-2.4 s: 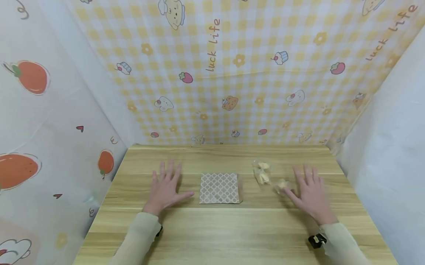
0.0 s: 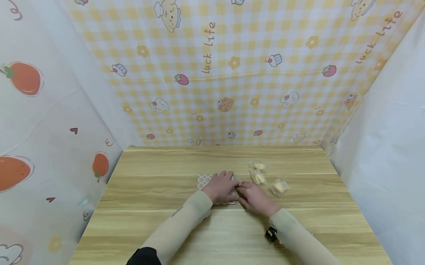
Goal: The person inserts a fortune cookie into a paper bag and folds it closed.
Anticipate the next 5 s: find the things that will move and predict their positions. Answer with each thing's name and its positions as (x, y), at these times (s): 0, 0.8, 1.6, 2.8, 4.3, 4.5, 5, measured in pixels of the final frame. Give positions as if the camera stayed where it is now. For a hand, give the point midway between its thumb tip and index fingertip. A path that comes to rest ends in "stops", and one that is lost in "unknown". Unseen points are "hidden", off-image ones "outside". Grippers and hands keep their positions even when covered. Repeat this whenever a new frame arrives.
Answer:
left hand: (238, 195) (235, 197) (231, 199) (226, 198) (216, 190) stops
right hand: (233, 195) (233, 195) (233, 198) (233, 196) (234, 193) (240, 190) (279, 187)

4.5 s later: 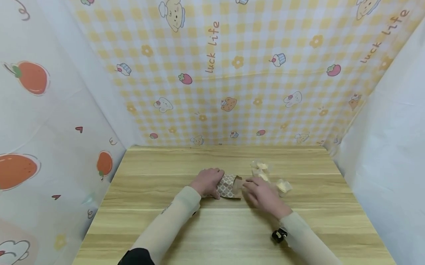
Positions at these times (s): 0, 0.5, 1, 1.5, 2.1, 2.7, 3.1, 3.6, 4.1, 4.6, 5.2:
wrapped fortune cookie: (283, 187) (280, 188) (278, 199) (277, 195) (262, 194) (248, 186) (242, 184) (237, 185) hidden hidden hidden
right hand: (243, 190) (282, 187) (276, 199) (275, 198) (262, 195) (248, 189) (241, 192) (236, 188) (232, 191) (231, 192) (230, 194)

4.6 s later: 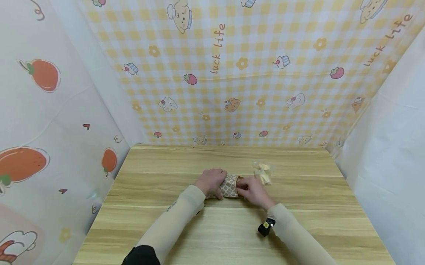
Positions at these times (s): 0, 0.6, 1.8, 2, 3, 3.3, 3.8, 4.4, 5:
right hand: (233, 191) (232, 193) (233, 192) (231, 192) (227, 190) (226, 191) (227, 190) (236, 189) (259, 181)

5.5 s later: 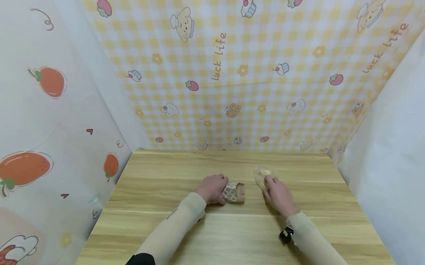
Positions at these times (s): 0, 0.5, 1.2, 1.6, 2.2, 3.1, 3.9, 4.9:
wrapped fortune cookie: (262, 183) (261, 183) (252, 190) (246, 195) (240, 188) hidden hidden hidden
right hand: (263, 188) (263, 187) (253, 193) (248, 196) (241, 190) (237, 193) stops

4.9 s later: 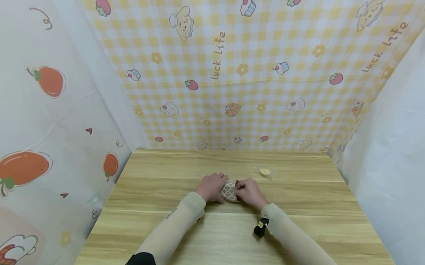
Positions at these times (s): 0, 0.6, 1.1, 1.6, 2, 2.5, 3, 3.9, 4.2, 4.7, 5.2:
right hand: (234, 194) (233, 190) (234, 192) (232, 192) (233, 191) (230, 191) (228, 193) (231, 189) (231, 191) (226, 193) (226, 190)

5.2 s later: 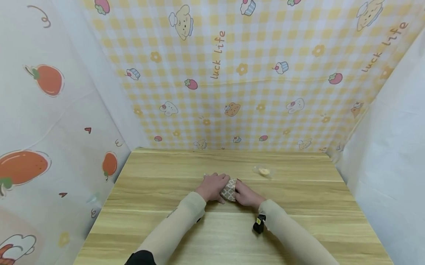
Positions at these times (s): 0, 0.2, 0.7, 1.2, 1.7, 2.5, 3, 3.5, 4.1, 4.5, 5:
wrapped fortune cookie: (264, 172) (264, 172) (264, 172) (264, 172) (264, 172) (264, 172) (263, 175) (265, 177) (260, 180) (256, 182) (248, 188)
right hand: (225, 190) (224, 189) (223, 191) (226, 190) (239, 185) (266, 165) (264, 176) (266, 183) (260, 184) (257, 186) (251, 191)

